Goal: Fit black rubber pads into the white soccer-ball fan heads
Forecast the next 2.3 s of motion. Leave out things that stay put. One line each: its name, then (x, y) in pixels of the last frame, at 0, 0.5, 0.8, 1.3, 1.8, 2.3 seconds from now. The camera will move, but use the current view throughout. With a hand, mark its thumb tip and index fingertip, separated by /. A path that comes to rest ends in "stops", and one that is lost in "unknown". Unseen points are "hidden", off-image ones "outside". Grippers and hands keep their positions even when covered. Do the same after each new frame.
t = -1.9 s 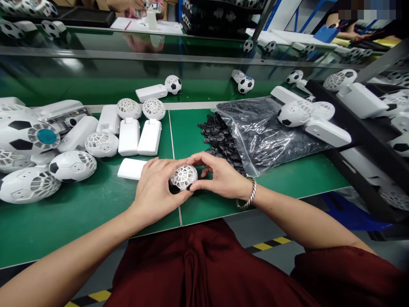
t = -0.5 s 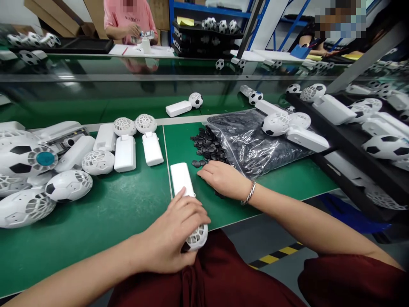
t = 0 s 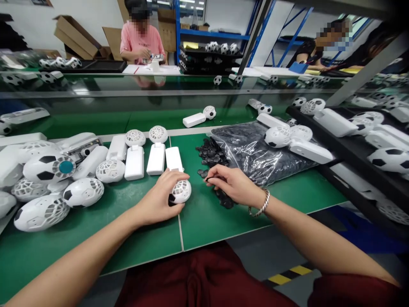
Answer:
left hand: (177, 202)/(190, 180) (182, 205)/(189, 185) (184, 201)/(190, 187) (180, 202)/(183, 183) (171, 200)/(179, 179) (169, 199)/(178, 178)
right hand: (210, 181)/(206, 182) (188, 198)/(188, 198) (185, 199)/(192, 196) (199, 173)/(198, 171) (197, 174)/(194, 175) (182, 190)/(182, 189)

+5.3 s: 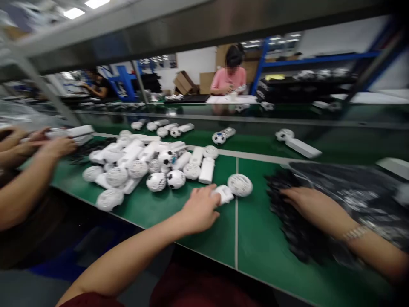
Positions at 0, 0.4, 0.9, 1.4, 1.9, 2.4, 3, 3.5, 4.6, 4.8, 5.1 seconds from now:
white soccer-ball handheld fan: (230, 190) (232, 191) (237, 192) (239, 193) (239, 193) (240, 193) (233, 194) (251, 210) (242, 188) (243, 189) (245, 191)
left hand: (218, 213)/(221, 203) (226, 201)/(234, 179) (235, 199)/(248, 181) (234, 200)/(250, 180) (235, 200)/(251, 181) (242, 204)/(251, 183) (245, 201)/(251, 184) (245, 217)/(278, 220) (252, 221)/(256, 195) (252, 219)/(257, 196) (252, 224)/(259, 200)
right hand: (287, 199)/(282, 197) (283, 196)/(276, 194) (282, 191)/(274, 190) (276, 196)/(267, 194) (265, 194)/(259, 191) (253, 204)/(255, 206) (252, 201)/(257, 189) (275, 210)/(272, 209) (254, 213)/(251, 213) (252, 214)/(251, 202) (264, 199)/(263, 195)

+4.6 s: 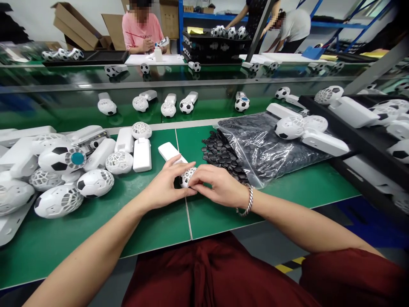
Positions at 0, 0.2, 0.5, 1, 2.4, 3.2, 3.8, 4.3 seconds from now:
left hand: (196, 193)/(196, 165) (195, 191)/(197, 166) (196, 196)/(198, 170) (186, 188)/(191, 167) (190, 193)/(190, 164) (187, 188)/(191, 166) (187, 185)/(188, 165) (179, 184)/(182, 162)
right hand: (195, 186)/(192, 188) (194, 187)/(191, 177) (202, 167)/(201, 163) (209, 162)/(207, 161) (188, 187)/(183, 190) (184, 185)/(188, 176) (203, 148)/(201, 148) (195, 159)/(189, 159)

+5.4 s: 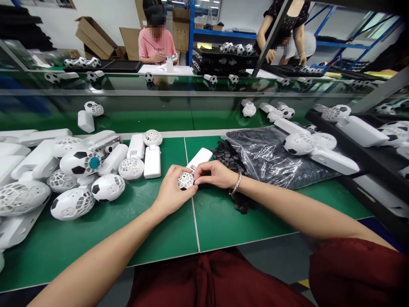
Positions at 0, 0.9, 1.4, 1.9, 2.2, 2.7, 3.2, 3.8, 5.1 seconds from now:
white soccer-ball handheld fan: (194, 169) (194, 168) (205, 164) (311, 46) (291, 58) (297, 100) stops
white soccer-ball handheld fan: (248, 108) (248, 108) (248, 108) (248, 108) (248, 108) (324, 76) (333, 61) (352, 80) (297, 135)
white soccer-ball handheld fan: (271, 113) (271, 113) (271, 113) (271, 113) (271, 113) (325, 94) (334, 92) (372, 61) outside
left hand: (194, 184)/(192, 173) (193, 182)/(191, 171) (201, 174)/(197, 166) (230, 99)/(225, 95) (241, 103)/(236, 97) (296, 113)/(304, 103) (293, 95)/(294, 88) (346, 105)/(347, 95) unknown
right hand: (194, 183)/(196, 180) (191, 181)/(195, 178) (198, 178)/(204, 174) (327, 80)/(329, 78) (335, 94)/(337, 90) (316, 114)/(312, 108) (315, 118)/(316, 110) (345, 85)/(346, 85) (328, 133)/(349, 127)

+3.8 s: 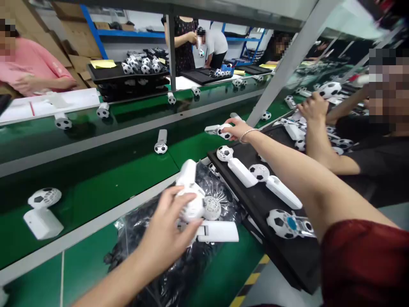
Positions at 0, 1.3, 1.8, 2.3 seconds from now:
white soccer-ball handheld fan: (189, 191) (188, 214) stops
white soccer-ball handheld fan: (219, 130) (218, 177) (212, 181) hidden
right hand: (221, 131)/(224, 126) (212, 201)/(226, 189) (197, 196)/(213, 197) (141, 285)/(146, 253)

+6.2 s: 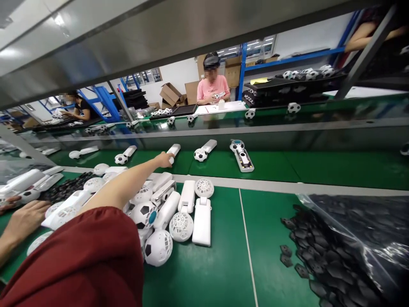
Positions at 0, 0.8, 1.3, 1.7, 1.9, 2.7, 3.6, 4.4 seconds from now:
white soccer-ball handheld fan: (185, 200) outside outside (250, 284) (252, 288) (245, 294) (249, 275) (249, 275)

